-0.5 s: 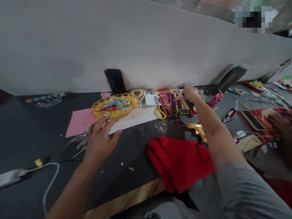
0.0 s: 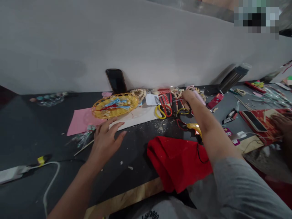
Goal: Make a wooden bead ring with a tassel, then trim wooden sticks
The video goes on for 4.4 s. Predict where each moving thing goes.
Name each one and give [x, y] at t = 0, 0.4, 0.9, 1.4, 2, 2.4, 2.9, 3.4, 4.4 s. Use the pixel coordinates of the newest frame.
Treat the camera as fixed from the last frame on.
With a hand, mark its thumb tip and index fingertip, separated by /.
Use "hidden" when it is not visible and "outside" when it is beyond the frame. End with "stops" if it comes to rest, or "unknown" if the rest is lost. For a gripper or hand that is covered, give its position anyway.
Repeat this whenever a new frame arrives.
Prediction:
red and clear plastic wrapper: hidden hidden [164, 117] [154, 133] [141, 134] [139, 131] [141, 138] [130, 135] [102, 127]
yellow hot glue gun: [196, 128] [196, 128] [196, 128] [196, 128] [196, 128] [196, 128] [196, 128] [199, 128] [204, 127]
left hand: [124, 130]/[124, 123] [130, 128]/[130, 122] [161, 131]/[157, 117] [155, 144]/[155, 141] [139, 137]/[139, 135] [139, 133]/[138, 132] [140, 145]/[142, 142] unknown
right hand: [178, 98]/[179, 95] [180, 96]/[181, 93] [174, 120]/[173, 122] [159, 137]/[158, 138] [141, 143]/[144, 147] [138, 135]/[137, 141] [140, 140]/[143, 141] [201, 131]/[200, 127] [183, 125]/[183, 124]

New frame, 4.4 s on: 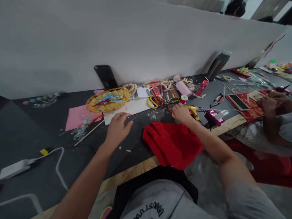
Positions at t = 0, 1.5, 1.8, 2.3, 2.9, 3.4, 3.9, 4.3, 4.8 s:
silver-bladed scissors with yellow and red handles: [154, 100] [154, 100] [154, 100] [154, 100] [154, 100] [154, 100] [154, 97] [159, 105] [162, 121]
dark-bladed scissors with black-lined handles: [172, 103] [127, 121] [130, 116] [131, 117] [132, 121] [123, 131] [100, 137] [100, 137] [98, 138]
left hand: [131, 121]/[131, 116] [130, 118]/[131, 120] [134, 116]/[131, 110] [132, 114]/[129, 112] [134, 121]/[130, 114] [124, 128]/[125, 125] [99, 133]/[101, 133] [99, 130]/[98, 129] [144, 101]/[143, 96]
right hand: [173, 111]/[173, 111] [139, 122]/[137, 128] [137, 124]/[138, 126] [137, 126]/[137, 127] [142, 119]/[144, 124] [152, 105]/[152, 101] [155, 101]/[157, 96] [157, 109]/[159, 104] [159, 119]/[156, 116]

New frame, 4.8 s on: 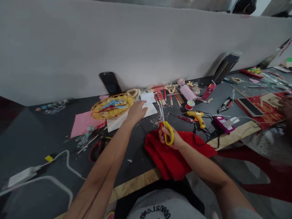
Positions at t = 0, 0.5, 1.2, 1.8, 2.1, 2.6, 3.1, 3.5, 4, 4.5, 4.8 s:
silver-bladed scissors with yellow and red handles: [166, 130] [167, 126] [164, 128] [160, 132] [158, 133] [156, 133] [157, 134] [156, 128] stops
small white paper square: [148, 97] [147, 97] [117, 83] [115, 106] stops
small pink paper piece: [104, 97] [104, 97] [104, 97] [104, 97] [104, 97] [104, 97] [104, 97] [104, 97] [104, 101] [104, 106] [111, 110]
left hand: [147, 108]/[146, 102] [148, 103]/[147, 101] [108, 86]/[108, 84] [100, 107]/[102, 103] [77, 120]/[74, 116] [83, 128]/[73, 128] [81, 122]/[70, 119] [98, 100]/[97, 101] unknown

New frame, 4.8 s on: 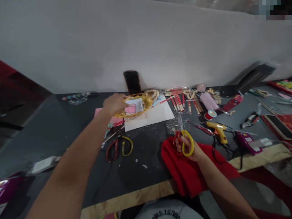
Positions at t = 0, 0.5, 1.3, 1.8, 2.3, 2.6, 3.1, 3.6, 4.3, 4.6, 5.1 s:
silver-bladed scissors with yellow and red handles: [183, 139] [193, 137] [195, 136] [196, 136] [205, 132] [205, 134] [207, 135] [200, 139] [185, 155] stops
red and clear plastic wrapper: hidden hidden hidden hidden hidden hidden [190, 100] [176, 107] [142, 115] [134, 119] [155, 114]
pair of wooden chopsticks: hidden hidden hidden hidden hidden hidden [189, 100] [176, 105] [141, 110] [133, 115] [155, 111]
chopsticks in a red printed sleeve: [164, 101] [168, 101] [174, 101] [181, 107] hidden hidden hidden hidden hidden hidden hidden
left hand: [130, 106]/[128, 100] [170, 104]/[171, 101] [174, 101]/[171, 104] [184, 101]/[183, 102] [190, 110]/[186, 108] [192, 108]/[185, 107] [188, 110]/[184, 112] [173, 121]/[166, 121] [149, 135]/[144, 132] [140, 141]/[136, 138] [156, 129]/[154, 128]
right hand: [182, 137]/[177, 133] [184, 135]/[181, 131] [183, 135]/[182, 135] [184, 134]/[182, 134] [192, 130]/[191, 132] [192, 130]/[191, 131] [194, 130]/[193, 132] [188, 134]/[189, 129] [181, 128]/[179, 126] [179, 122]/[177, 122] [176, 121]/[175, 120]

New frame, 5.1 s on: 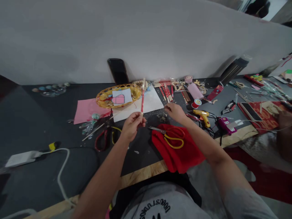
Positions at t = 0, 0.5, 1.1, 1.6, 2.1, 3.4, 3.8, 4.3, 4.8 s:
red and clear plastic wrapper: [142, 102] [159, 114] [159, 117] [157, 120] hidden [138, 127] [143, 127] [154, 140] [155, 133]
pair of wooden chopsticks: [143, 99] [161, 112] [161, 115] [160, 116] [159, 122] [160, 124] [161, 117] stops
left hand: [145, 116]/[142, 116] [151, 124]/[150, 126] [154, 124]/[153, 130] [154, 125]/[154, 131] [155, 126]/[155, 131] [142, 120]/[139, 123] [143, 124]/[144, 125] [159, 145]/[156, 146] [154, 133]/[153, 136]
right hand: [165, 110]/[164, 109] [167, 108]/[168, 110] [165, 110]/[166, 115] [163, 114]/[161, 116] [160, 119]/[157, 121] [166, 112]/[167, 110] [150, 136]/[151, 140] [155, 128]/[156, 132] [172, 120]/[170, 120]

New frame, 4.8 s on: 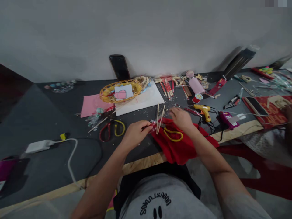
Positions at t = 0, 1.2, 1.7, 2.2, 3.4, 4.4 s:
red and clear plastic wrapper: [153, 125] [149, 121] [155, 133] [153, 137] [131, 119] hidden
left hand: [152, 125]/[152, 128] [149, 115]/[149, 116] [156, 136]/[157, 139] [160, 142]/[156, 143] [131, 120]/[131, 121] unknown
right hand: [171, 113]/[170, 114] [148, 131]/[149, 125] [153, 128]/[155, 129] [156, 126]/[156, 125] [135, 118]/[137, 121] [172, 132]/[171, 126]

